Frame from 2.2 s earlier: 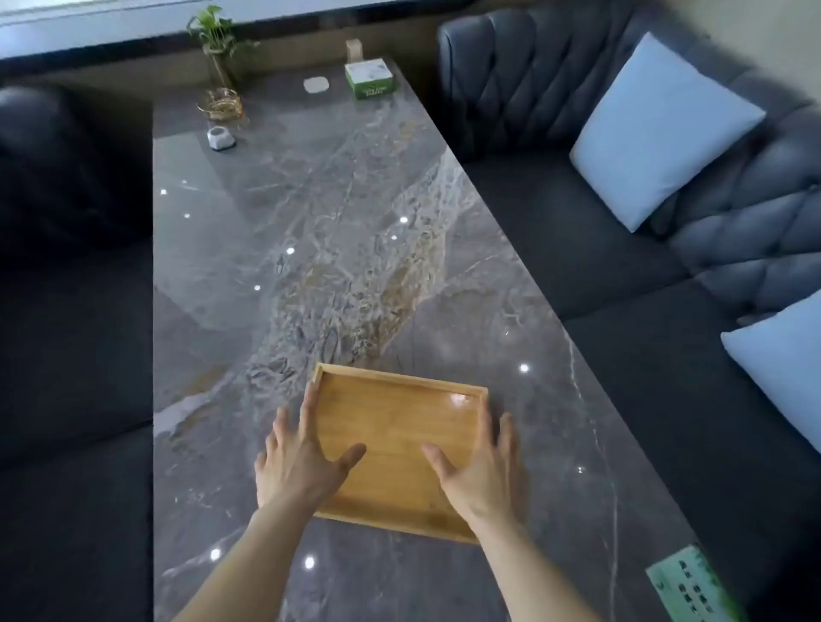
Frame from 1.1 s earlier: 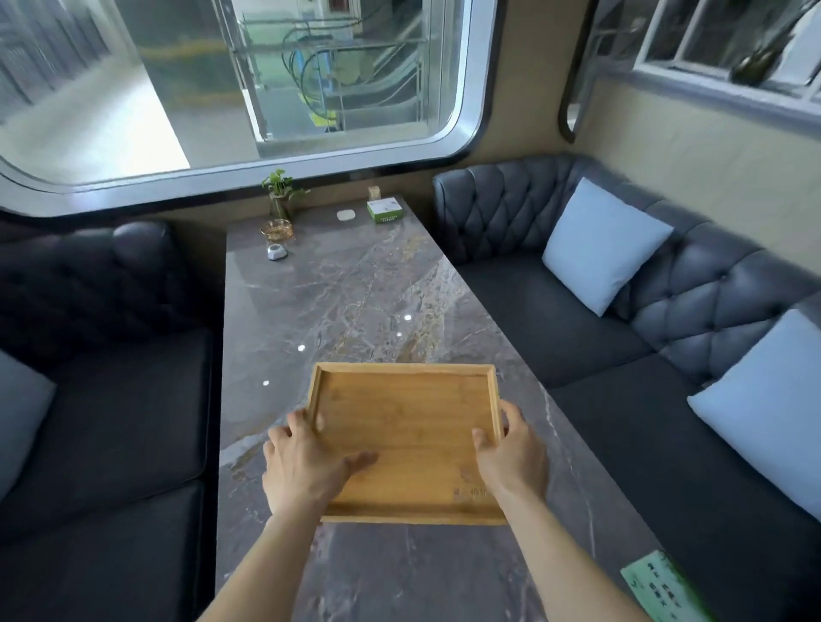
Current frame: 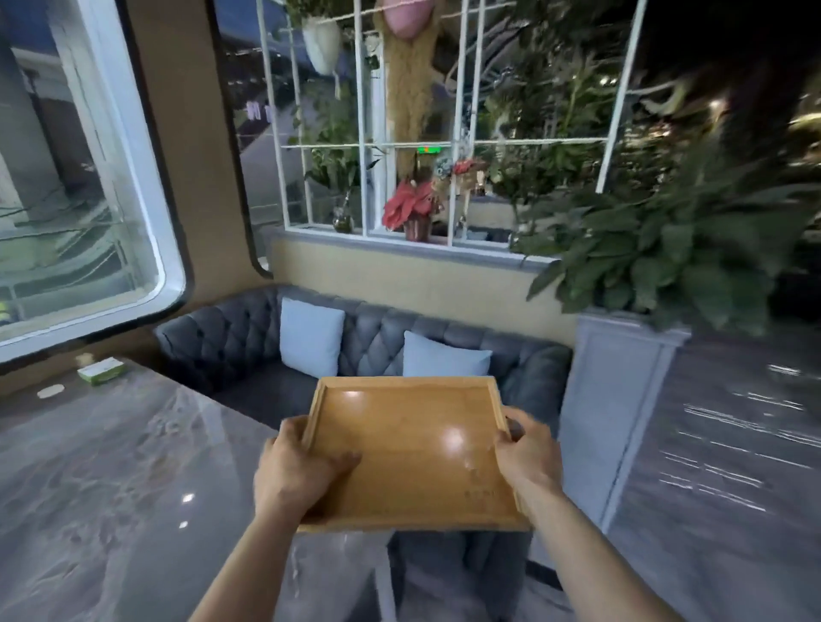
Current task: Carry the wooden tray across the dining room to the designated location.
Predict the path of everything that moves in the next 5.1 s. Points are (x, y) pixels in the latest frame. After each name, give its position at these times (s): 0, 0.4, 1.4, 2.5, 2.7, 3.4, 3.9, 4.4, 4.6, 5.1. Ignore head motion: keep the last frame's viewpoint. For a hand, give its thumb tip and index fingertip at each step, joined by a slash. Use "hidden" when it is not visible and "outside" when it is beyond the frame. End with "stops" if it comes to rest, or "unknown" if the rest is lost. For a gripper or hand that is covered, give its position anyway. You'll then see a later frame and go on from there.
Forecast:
wooden tray: (410, 451) (801, 505) outside outside outside outside outside outside outside outside
left hand: (363, 447)/(311, 419) (700, 466)/(651, 431) outside outside outside outside outside outside outside outside
right hand: (500, 430)/(495, 410) outside outside outside outside unknown

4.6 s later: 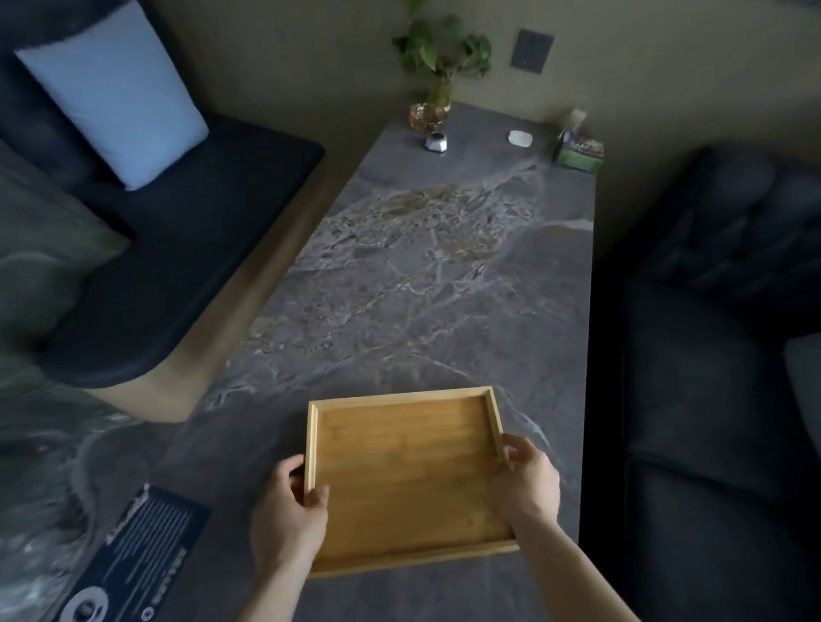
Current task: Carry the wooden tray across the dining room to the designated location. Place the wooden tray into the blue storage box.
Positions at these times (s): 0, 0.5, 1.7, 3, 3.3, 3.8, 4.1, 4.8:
wooden tray: (407, 478) (411, 481) outside hidden hidden hidden hidden hidden
left hand: (324, 484)/(305, 458) (320, 470)/(298, 468) outside unknown
right hand: (508, 472)/(497, 436) (490, 456)/(502, 459) outside unknown

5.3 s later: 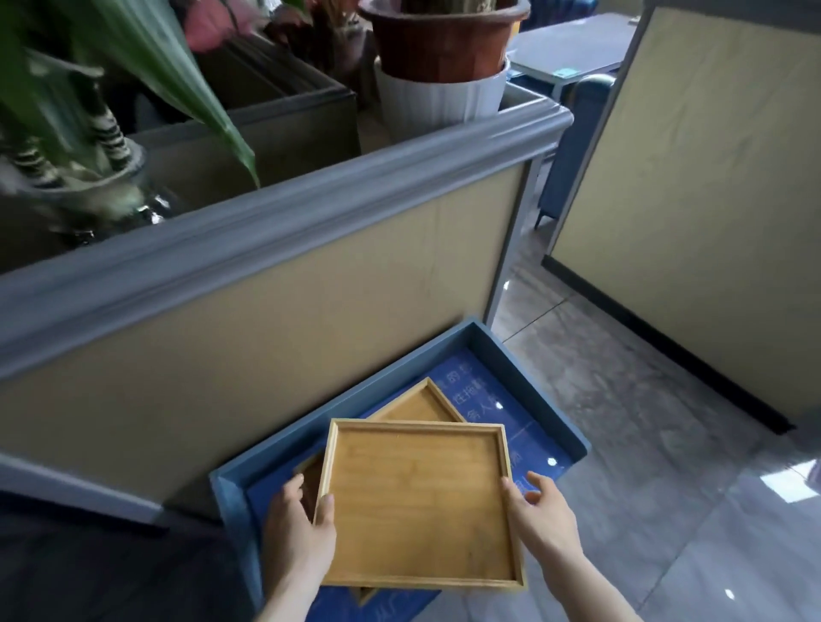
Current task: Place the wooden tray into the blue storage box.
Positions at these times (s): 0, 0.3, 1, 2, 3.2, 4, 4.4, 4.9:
wooden tray: (419, 501) (413, 500) (420, 478) (401, 473) stops
left hand: (329, 493)/(302, 475) (326, 491)/(305, 474) (334, 507)/(324, 504) (323, 515)/(301, 530) (320, 506)/(300, 518) (325, 516)/(310, 528) (326, 520)/(306, 531) (291, 510)/(300, 506)
right hand: (504, 475)/(527, 473) (488, 491)/(515, 486) (499, 445)/(495, 436) (460, 424)/(455, 425) (463, 412)/(470, 433) (463, 424)/(461, 435) (466, 421)/(469, 442) (467, 396)/(452, 420)

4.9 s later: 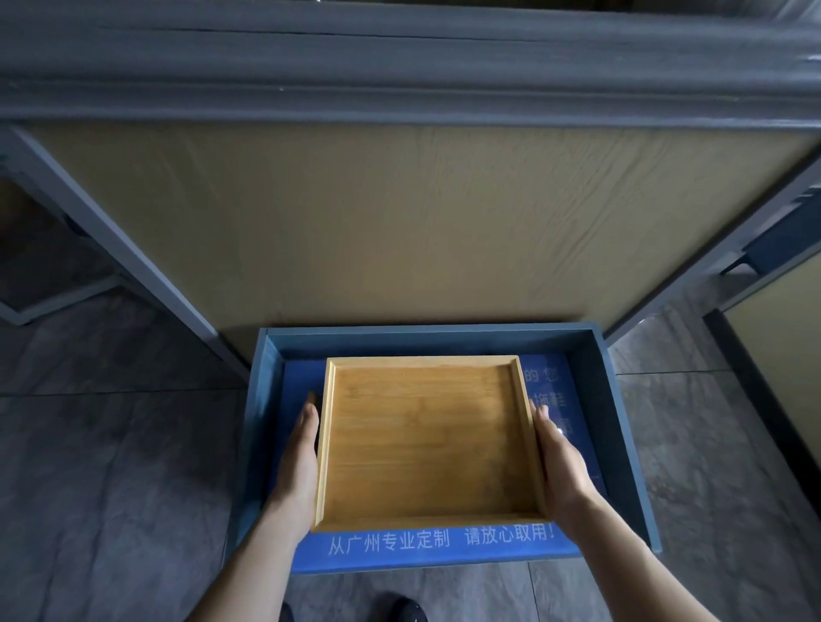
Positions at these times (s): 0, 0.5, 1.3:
left hand: (308, 401)/(321, 403) (312, 391)/(321, 390) (413, 347)/(394, 375)
right hand: (539, 403)/(508, 418) (556, 407)/(519, 427) (462, 485)/(441, 498)

